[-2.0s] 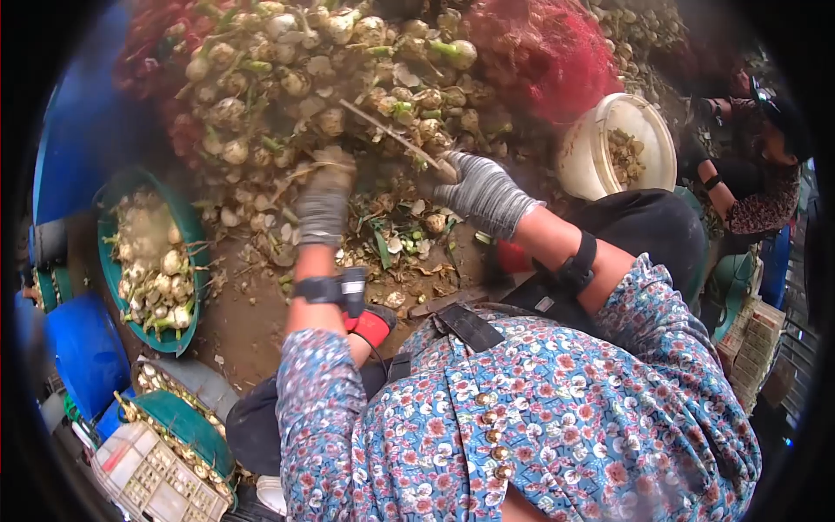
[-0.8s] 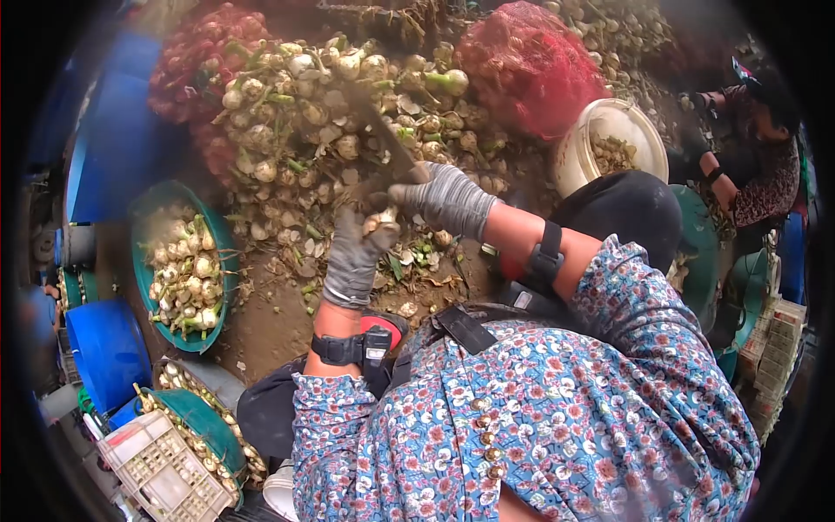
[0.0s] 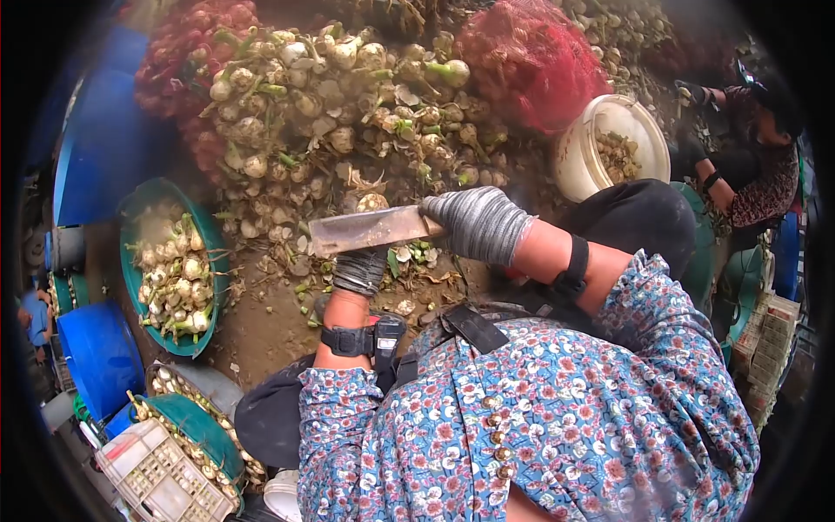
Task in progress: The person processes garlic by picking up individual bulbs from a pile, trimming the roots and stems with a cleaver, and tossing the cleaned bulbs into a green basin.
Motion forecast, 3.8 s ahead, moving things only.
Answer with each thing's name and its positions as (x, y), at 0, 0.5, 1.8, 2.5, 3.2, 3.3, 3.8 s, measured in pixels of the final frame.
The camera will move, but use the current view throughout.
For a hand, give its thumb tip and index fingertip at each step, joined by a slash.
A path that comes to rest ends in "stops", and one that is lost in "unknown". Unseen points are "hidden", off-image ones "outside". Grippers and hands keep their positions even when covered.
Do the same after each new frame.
metal cleaver: (369, 228) (381, 233) (406, 130) (386, 189) (411, 118) (402, 135) (359, 232)
left hand: (390, 233)/(382, 210) (396, 242)/(385, 217) (450, 227)/(442, 212) (396, 222)/(394, 209) (355, 230)/(365, 194) (365, 225)/(367, 190) (387, 238)/(378, 210)
right hand: (436, 237)/(435, 219) (447, 228)/(433, 212) (454, 178)/(460, 161) (449, 214)/(448, 197) (405, 170)/(411, 182) (402, 181)/(409, 196) (433, 232)/(430, 217)

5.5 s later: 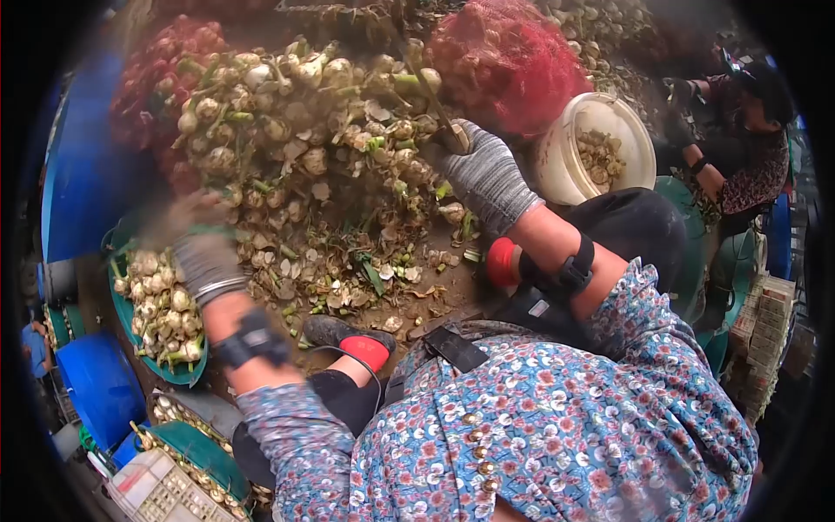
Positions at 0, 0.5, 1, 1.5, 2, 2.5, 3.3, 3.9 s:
metal cleaver: (427, 91) (443, 71) (390, 108) (370, 138) (329, 250) (348, 298) (362, 214) (341, 308)
large garlic bulb: hidden (371, 133) (351, 156) (342, 163) (319, 220) (355, 328) (386, 402) (335, 296)
left hand: (192, 214)/(200, 194) (350, 235)/(357, 211) (333, 216)/(315, 208) (370, 191)/(344, 182) (346, 258)/(337, 229) (349, 304)/(346, 269) (372, 319)/(367, 279) (329, 321)/(328, 301)
right hand: (426, 153)/(433, 143) (436, 135)/(444, 137) (400, 171)/(416, 168) (404, 189)/(414, 173) (411, 243)/(398, 229) (416, 274)/(403, 254) (431, 237)/(425, 223) (417, 280)/(411, 265)

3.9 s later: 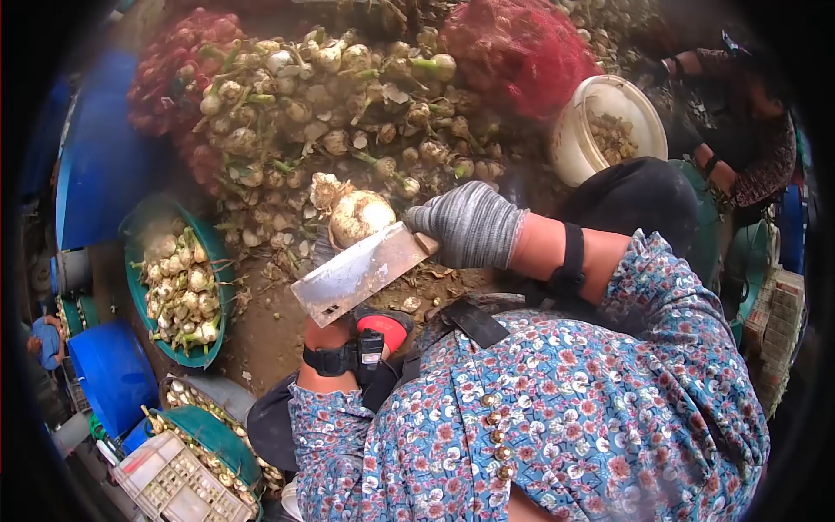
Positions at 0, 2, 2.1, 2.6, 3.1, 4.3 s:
metal cleaver: (361, 271) (338, 210) (340, 227) (390, 152) (371, 155) (413, 171)
large garlic bulb: (361, 218) (352, 257) (340, 257) (255, 287) hidden hidden
left hand: (348, 292)/(348, 272) (372, 235)/(363, 216) (364, 227)/(359, 206) (268, 249)/(266, 231) (378, 252)/(360, 236) (394, 247)/(372, 216)
right hand: (436, 244)/(430, 229) (400, 261)/(392, 205) (401, 253)/(393, 205) (433, 181)/(439, 168) (409, 190)/(423, 175) (455, 205)/(448, 184)

